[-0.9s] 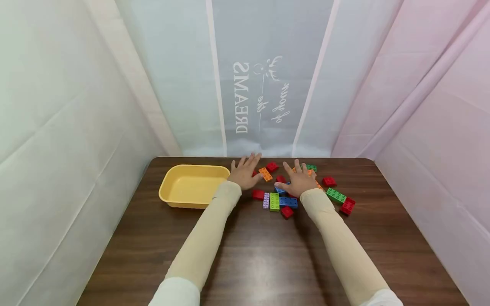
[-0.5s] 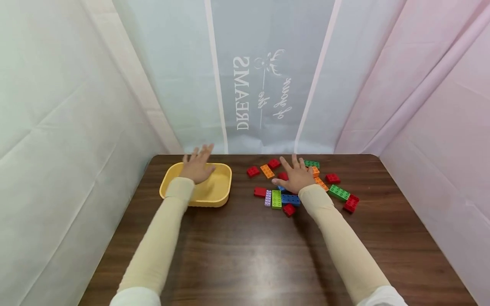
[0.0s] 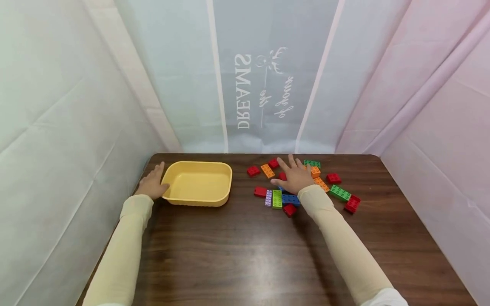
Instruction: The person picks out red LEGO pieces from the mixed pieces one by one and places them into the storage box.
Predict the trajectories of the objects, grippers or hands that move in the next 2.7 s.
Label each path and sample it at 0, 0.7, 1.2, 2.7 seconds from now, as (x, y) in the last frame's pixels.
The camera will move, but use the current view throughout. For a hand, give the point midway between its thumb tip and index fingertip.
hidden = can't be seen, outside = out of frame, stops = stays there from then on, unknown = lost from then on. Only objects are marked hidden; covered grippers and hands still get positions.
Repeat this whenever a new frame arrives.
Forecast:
red LEGO brick: (260, 191) (260, 191) (256, 188) (220, 169)
left hand: (167, 172) (167, 175) (167, 175) (175, 178)
right hand: (278, 170) (258, 192) (258, 190) (223, 171)

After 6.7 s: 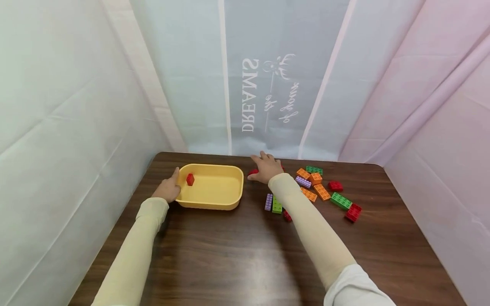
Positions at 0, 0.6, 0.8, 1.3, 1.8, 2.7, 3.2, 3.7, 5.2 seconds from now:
red LEGO brick: hidden hidden hidden hidden hidden (268, 171) (252, 170) (237, 171) (199, 185)
right hand: (252, 167) (279, 174) (284, 180) (284, 183) (284, 180) (270, 174) (255, 173) (240, 175) (201, 190)

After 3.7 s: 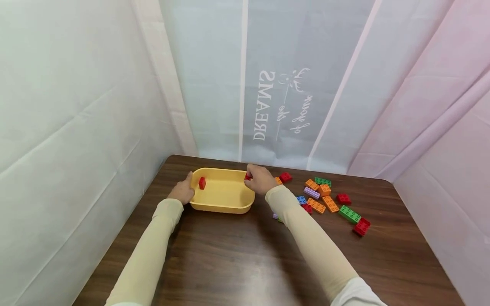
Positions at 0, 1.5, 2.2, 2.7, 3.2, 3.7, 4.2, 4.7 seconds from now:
red LEGO brick: (248, 177) (210, 189) (196, 193) stops
right hand: (251, 181) (212, 193) (198, 199) (199, 198) (198, 199) (197, 192) (208, 180) (235, 172)

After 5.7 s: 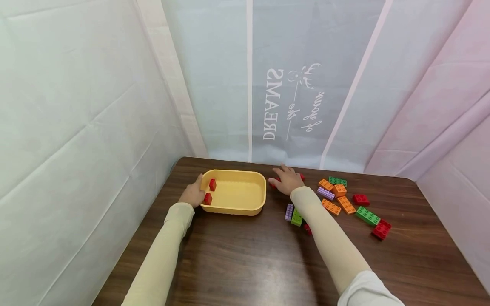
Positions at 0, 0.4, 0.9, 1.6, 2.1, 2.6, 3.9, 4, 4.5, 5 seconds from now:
red LEGO brick: (274, 182) (274, 182) (275, 184) (275, 177) (269, 176) (263, 176) (238, 179) (236, 180) (232, 181) (223, 182)
right hand: (275, 175) (279, 183) (280, 183) (279, 178) (272, 177) (267, 177) (241, 180) (239, 182) (237, 182) (228, 184)

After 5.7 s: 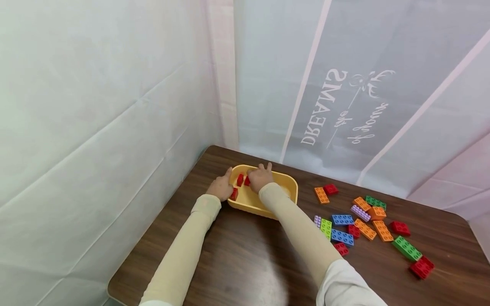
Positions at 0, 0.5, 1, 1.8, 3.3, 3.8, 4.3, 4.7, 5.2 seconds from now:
red LEGO brick: (331, 189) (331, 189) (331, 189) (331, 189) (330, 196) (333, 196) (337, 196) (327, 192) (312, 188)
right hand: (253, 181) (255, 182) (256, 181) (289, 172) (337, 202) (340, 200) (343, 199) (333, 196) (316, 192)

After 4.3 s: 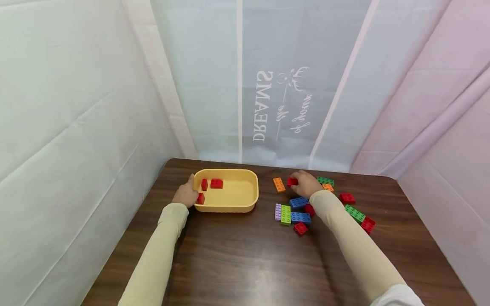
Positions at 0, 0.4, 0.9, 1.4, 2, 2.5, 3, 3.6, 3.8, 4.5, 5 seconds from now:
red LEGO brick: (292, 182) (282, 180) (269, 180) (259, 182) (248, 183) (237, 184) (228, 186) (216, 191) stops
right hand: (295, 183) (286, 182) (270, 182) (261, 184) (250, 184) (240, 185) (230, 188) (220, 193) (220, 194) (217, 195) (219, 190)

